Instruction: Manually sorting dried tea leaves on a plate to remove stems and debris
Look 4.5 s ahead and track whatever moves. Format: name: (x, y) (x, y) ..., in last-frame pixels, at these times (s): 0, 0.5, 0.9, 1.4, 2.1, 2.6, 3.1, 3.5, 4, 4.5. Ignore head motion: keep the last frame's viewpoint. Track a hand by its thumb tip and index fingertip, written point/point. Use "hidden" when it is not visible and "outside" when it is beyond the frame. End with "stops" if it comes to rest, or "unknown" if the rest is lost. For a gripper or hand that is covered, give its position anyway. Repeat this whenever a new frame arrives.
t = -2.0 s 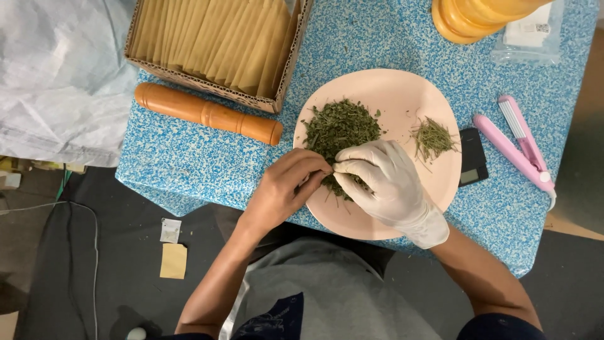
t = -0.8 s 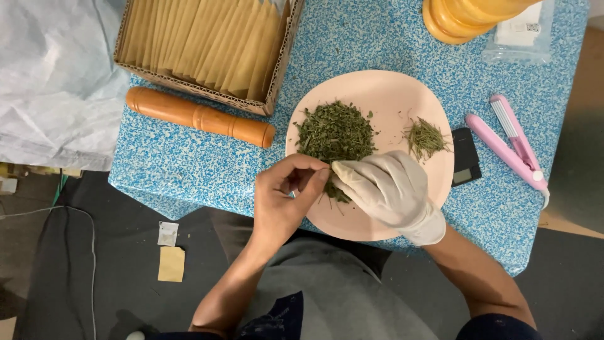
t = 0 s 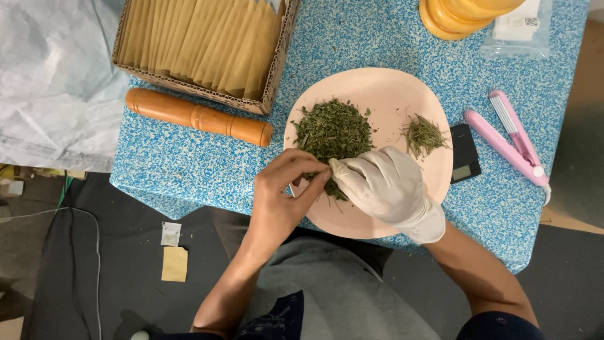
short dried tea stem: (330, 166) (329, 168) (332, 165) (437, 129) hidden hidden hidden hidden hidden hidden
thin dried tea stem: hidden hidden hidden hidden hidden hidden (353, 158) (327, 178) stops
left hand: (326, 171)/(330, 166) (324, 171)/(329, 168) (314, 164)/(320, 167) (318, 168)/(319, 157) (325, 171)/(321, 154) (322, 168)/(329, 154) (323, 170)/(329, 160) (331, 186)/(334, 167) (322, 177)/(323, 172) (326, 180)/(325, 175)
right hand: (341, 164)/(341, 167) (342, 169)/(342, 169) (340, 165)/(345, 170) (440, 127)/(445, 128) (369, 146)/(375, 139) (358, 154)/(363, 149) (360, 155)/(362, 151) (333, 179)/(334, 175) (327, 179)/(326, 174) (328, 181)/(326, 176)

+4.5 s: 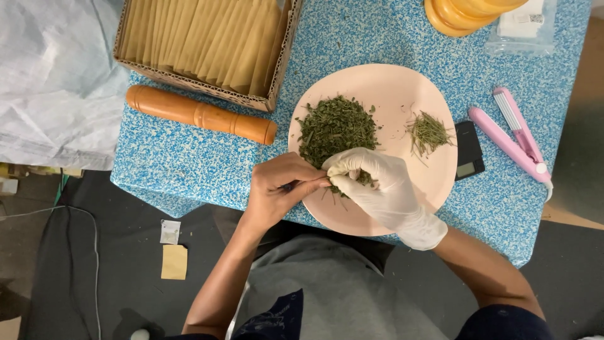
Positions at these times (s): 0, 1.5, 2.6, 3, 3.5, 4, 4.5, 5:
left hand: (330, 178)/(330, 173) (330, 185)/(330, 165) (319, 155)/(323, 143) (325, 157)/(327, 145) (326, 159)/(330, 145) (326, 161)/(330, 160) (308, 159)/(314, 163) (303, 163)/(303, 177)
right hand: (332, 179)/(331, 174) (355, 170)/(347, 168) (378, 134)/(376, 134) (342, 148)/(357, 134) (350, 142)/(355, 142) (341, 154)/(342, 156) (354, 146)/(353, 149) (373, 129)/(379, 126)

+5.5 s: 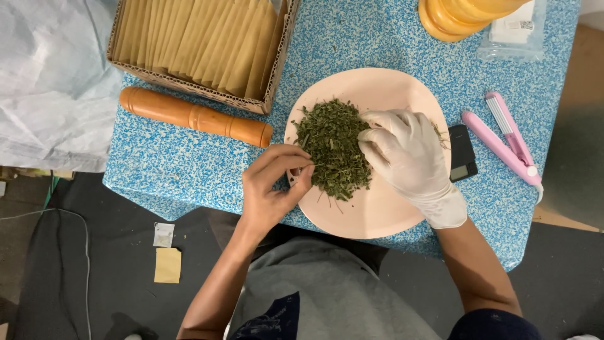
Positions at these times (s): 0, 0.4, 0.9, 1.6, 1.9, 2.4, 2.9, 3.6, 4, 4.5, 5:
thin dried tea stem: hidden (345, 150) (325, 163) (332, 174) (333, 170) (329, 174) (331, 174) hidden hidden hidden hidden
left hand: (309, 162)/(313, 166) (319, 171)/(324, 171) (322, 176)/(328, 181) (327, 179)/(334, 179) (326, 178)/(327, 176) (327, 180)/(329, 180) (332, 182)/(331, 179) (321, 178)/(323, 171) (308, 170)/(320, 166) stops
right hand: (360, 142)/(369, 141) (360, 145)/(361, 149) (339, 160)/(342, 158) (338, 169)/(338, 167) (345, 166)/(340, 163) (331, 173)/(335, 171) (335, 175)/(340, 176) (439, 133)/(441, 124) (440, 116)/(447, 117) (477, 114)/(435, 111) (480, 119)/(437, 125)

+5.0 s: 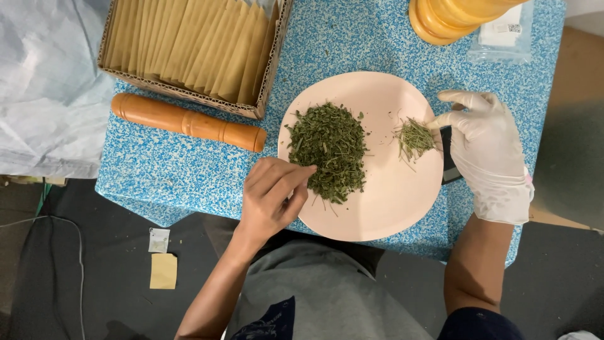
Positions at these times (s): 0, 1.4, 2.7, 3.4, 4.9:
branched dried tea sprig: hidden hidden hidden (350, 163) (333, 171)
left hand: (305, 177)/(313, 170) (320, 176)/(324, 173) (302, 169)/(307, 171) (304, 168)/(312, 164) (336, 175)/(341, 164)
right hand: (470, 122)/(428, 129) (330, 176)/(336, 173) (353, 158)/(360, 154) (351, 159)/(357, 158) (343, 173)/(340, 167)

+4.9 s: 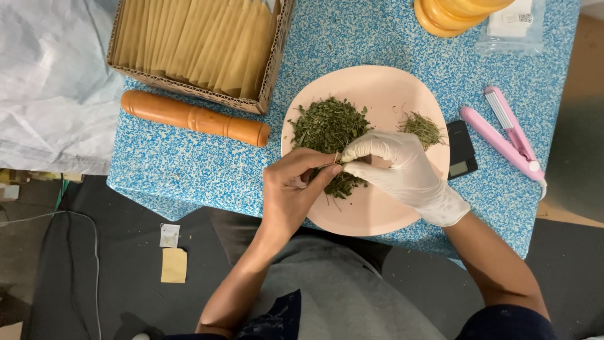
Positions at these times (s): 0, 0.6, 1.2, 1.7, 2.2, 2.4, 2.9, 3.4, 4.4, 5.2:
branched dried tea sprig: (333, 163) (327, 156) (321, 151) (327, 156) (339, 158) (338, 158) (337, 155) (336, 155) (324, 152) (319, 150)
left hand: (336, 167)/(341, 156) (327, 157)/(330, 153) (317, 155)/(318, 150) (331, 158)/(332, 156) (343, 165)/(341, 162) (341, 164)/(339, 160) (341, 162)/(340, 161) (340, 160)/(337, 161) (322, 157)/(323, 158) (323, 155)/(321, 158)
right hand: (344, 166)/(341, 159) (339, 163)/(338, 151) (349, 148)/(347, 141) (358, 158)/(363, 145) (346, 162)/(349, 150) (342, 162)/(345, 151) (342, 158)/(344, 150) (343, 161)/(343, 153) (344, 163)/(345, 151) (358, 143)/(366, 132)

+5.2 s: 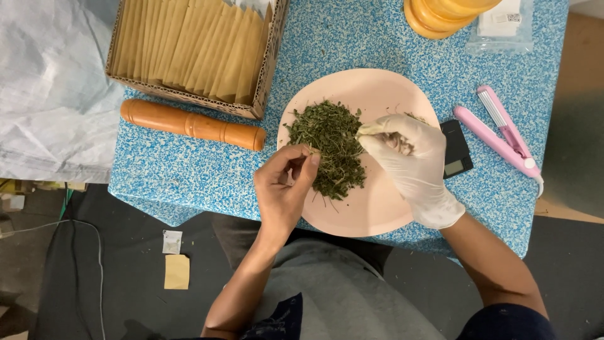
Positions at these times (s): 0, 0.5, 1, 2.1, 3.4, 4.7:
branched dried tea sprig: (312, 151) (322, 154) (316, 165) (336, 164) (341, 164) (338, 171)
left hand: (316, 155)/(315, 159) (324, 159)/(324, 159) (314, 171)/(318, 165) (335, 166)/(336, 162) (345, 169)/(343, 175) (335, 180)/(335, 179)
right hand: (351, 143)/(358, 132) (341, 153)/(347, 145) (341, 148)/(341, 142) (341, 160)/(343, 146) (340, 158)/(342, 148) (342, 164)/(344, 151)

